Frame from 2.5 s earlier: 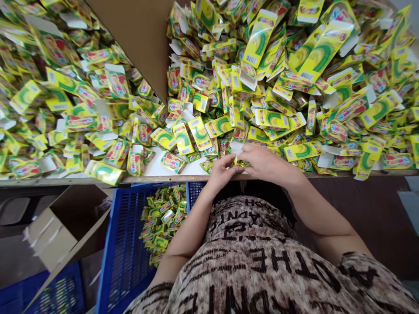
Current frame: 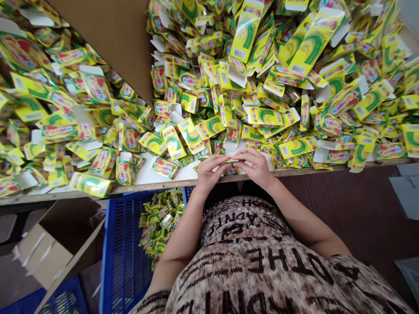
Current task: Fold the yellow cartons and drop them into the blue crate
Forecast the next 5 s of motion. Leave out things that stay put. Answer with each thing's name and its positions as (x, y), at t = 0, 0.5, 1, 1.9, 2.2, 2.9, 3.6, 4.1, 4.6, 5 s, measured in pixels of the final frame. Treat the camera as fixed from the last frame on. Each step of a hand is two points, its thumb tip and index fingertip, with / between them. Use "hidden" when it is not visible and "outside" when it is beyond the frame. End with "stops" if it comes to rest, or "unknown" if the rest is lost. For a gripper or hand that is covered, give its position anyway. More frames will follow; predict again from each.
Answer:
small yellow carton: (230, 166) (179, 184) hidden hidden hidden hidden hidden hidden hidden hidden
small yellow carton: (232, 136) (232, 136) (232, 136) (232, 136) (232, 136) (240, 162) (237, 164) (233, 163) (230, 165) (229, 166)
bunch of yellow-green sachets: hidden (255, 145) (243, 158) (243, 159) (253, 159) (253, 149) (241, 158) (234, 155) hidden hidden
left hand: (230, 167)/(230, 158) (174, 178)/(174, 172) (207, 167)/(200, 167) (235, 159)/(231, 161) (237, 152)/(235, 152) (245, 164)/(239, 155) (239, 165)/(237, 161) (234, 162)/(234, 160) (226, 161)/(231, 160) (223, 159)/(221, 152)
right hand: (235, 163)/(232, 160) (256, 154)/(254, 149) (243, 156)/(248, 152) (240, 161)/(248, 155) (249, 156)/(252, 155) (250, 152)/(252, 145) (242, 162)/(236, 159) (238, 155)/(235, 155) (236, 158)/(233, 156) (231, 157)/(227, 154)

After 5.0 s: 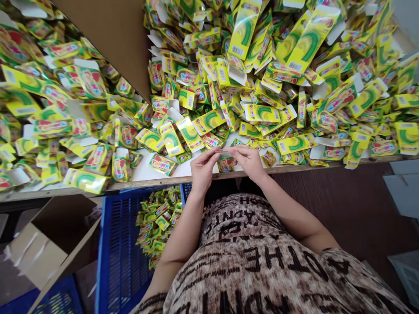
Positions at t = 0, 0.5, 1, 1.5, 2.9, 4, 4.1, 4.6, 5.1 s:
small yellow carton: (226, 161) (225, 163) (229, 165) (188, 170) hidden hidden hidden hidden hidden
small yellow carton: (212, 141) (212, 141) (212, 141) (212, 141) (211, 141) (239, 153) (239, 154) (228, 155) (228, 161)
bunch of yellow-green sachets: (268, 159) (268, 159) (268, 159) (267, 158) (246, 155) (248, 142) (244, 145) hidden hidden
left hand: (220, 155)/(218, 147) (223, 160)/(221, 154) (225, 168)/(228, 161) (184, 168)/(182, 159) (229, 150)/(222, 141) (239, 164)/(236, 142) (240, 162)/(237, 142) (237, 163)/(234, 156) (225, 162)/(227, 151)
right hand: (228, 152)/(224, 149) (228, 158)/(225, 154) (236, 166)/(226, 163) (266, 159)/(267, 153) (242, 151)/(251, 157) (244, 141)/(242, 142) (243, 145)/(241, 146) (227, 157)/(228, 159) (235, 159)/(231, 159)

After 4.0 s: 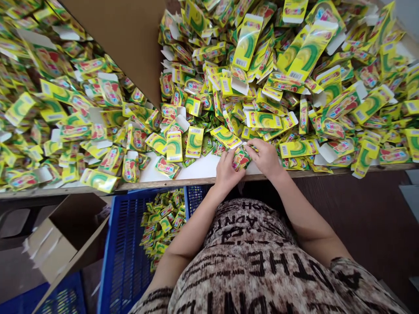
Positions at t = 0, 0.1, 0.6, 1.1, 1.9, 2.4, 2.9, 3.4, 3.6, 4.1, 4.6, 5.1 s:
small yellow carton: (240, 158) (240, 159) (228, 160) (228, 166) (232, 166) (233, 165) (231, 168) hidden hidden hidden hidden hidden
small yellow carton: (225, 137) (225, 137) (225, 137) (225, 137) (225, 137) (225, 137) (225, 137) (225, 137) (225, 137) (222, 139) (221, 161) (232, 165)
bunch of yellow-green sachets: hidden hidden hidden hidden hidden hidden (243, 160) (248, 159) (249, 162) (251, 161) (245, 159) (240, 149)
left hand: (241, 169)/(238, 148) (242, 167)/(239, 148) (238, 167)/(235, 161) (227, 167)/(229, 156) (230, 159)/(228, 154) (233, 165)/(233, 159) (230, 165)/(231, 159) (174, 195)/(171, 192) (212, 158)/(212, 153) (220, 146)/(219, 136) (226, 161)/(221, 154) (235, 166)/(234, 158)
right hand: (246, 147)/(243, 148) (244, 151)/(242, 151) (228, 162)/(229, 164) (235, 164)/(233, 164) (236, 156)/(234, 156) (236, 164)/(235, 158) (250, 157)/(244, 155) (257, 162)/(256, 156) (253, 162)/(255, 153) (253, 169)/(256, 160) (242, 160)/(247, 155) (239, 153)/(238, 148)

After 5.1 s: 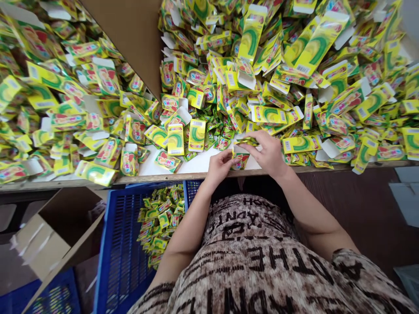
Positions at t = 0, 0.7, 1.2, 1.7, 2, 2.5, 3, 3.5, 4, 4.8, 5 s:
small yellow carton: (239, 158) (236, 159) (238, 159) (241, 158) (242, 160) (243, 160) (183, 212) hidden hidden hidden hidden
small yellow carton: hidden hidden hidden hidden hidden hidden (229, 134) (224, 130) (244, 125) stops
bunch of yellow-green sachets: (247, 141) (236, 152) hidden hidden hidden hidden hidden hidden hidden hidden hidden
left hand: (241, 159)/(239, 151) (240, 159)/(241, 156) (239, 157)/(241, 152) (239, 151)/(239, 146) (243, 157)/(242, 151) (244, 160)/(244, 153) (189, 204)/(187, 198) (239, 156)/(240, 147) (238, 151)/(231, 149) (235, 149)/(228, 149) (240, 150)/(238, 151)
right hand: (246, 146)/(246, 140) (240, 151)/(239, 155) (242, 155)/(239, 150) (242, 150)/(242, 149) (245, 152)/(243, 152) (263, 149)/(260, 144) (238, 159)/(242, 151) (251, 163)/(248, 149) (249, 146)/(252, 142) (249, 147)/(253, 147) (247, 149)/(247, 148)

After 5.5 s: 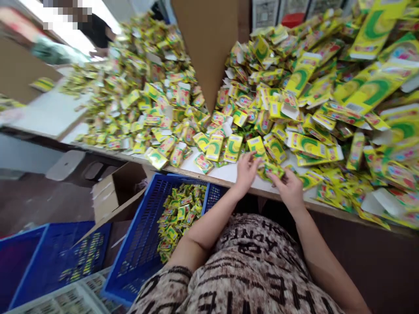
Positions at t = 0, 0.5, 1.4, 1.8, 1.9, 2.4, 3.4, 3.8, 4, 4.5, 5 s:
small yellow carton: hidden hidden (277, 175) (280, 180) (280, 181) (280, 182) (281, 181) (280, 182) (283, 181) (281, 182) (281, 184)
bunch of yellow-green sachets: (271, 172) (272, 176) (302, 175) (294, 174) (297, 170) (281, 175) hidden hidden hidden hidden hidden
left hand: (266, 160)/(261, 154) (255, 158)/(249, 140) (284, 179)/(280, 169) (285, 185)/(285, 177) (284, 185)/(284, 176) (285, 186)/(286, 176) (283, 185)/(285, 179) (281, 184)/(285, 174) (284, 182)/(283, 171) (281, 175)/(280, 170) (282, 186)/(288, 177)
right hand: (271, 176)/(273, 174) (271, 179)/(275, 181) (297, 175)/(301, 171) (292, 176)/(287, 169) (293, 176)/(289, 167) (286, 180)/(283, 178) (286, 184)/(276, 186) (291, 183)/(288, 178) (288, 180)/(283, 176) (286, 175)/(285, 173) (289, 183)/(283, 182)

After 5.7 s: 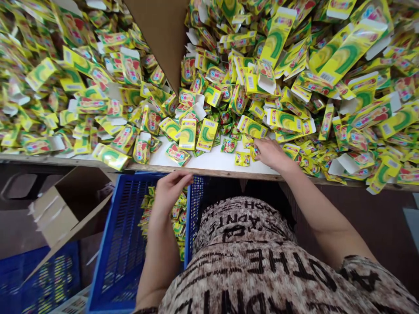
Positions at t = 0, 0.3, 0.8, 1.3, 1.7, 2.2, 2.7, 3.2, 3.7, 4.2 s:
small yellow carton: (208, 134) (208, 131) (217, 136) (246, 151) (247, 159) (243, 158) stops
bunch of yellow-green sachets: (229, 146) (229, 145) (230, 150) (255, 135) (246, 151) hidden hidden hidden hidden hidden
left hand: (193, 177)/(192, 176) (205, 140)/(207, 133) (208, 140)/(219, 133) (248, 154)/(244, 150) (251, 159)/(246, 156) (248, 160)/(246, 152) (242, 155)/(246, 149) (239, 149)/(239, 144) (241, 156)/(242, 152) (241, 160)/(240, 150)
right hand: (258, 156)/(255, 148) (232, 148)/(232, 142) (231, 155)/(229, 148) (257, 139)/(259, 131) (253, 152)/(247, 152) (241, 160)/(240, 159) (247, 155)/(250, 155) (244, 149)/(244, 148) (245, 156)/(243, 153) (246, 156)/(245, 151)

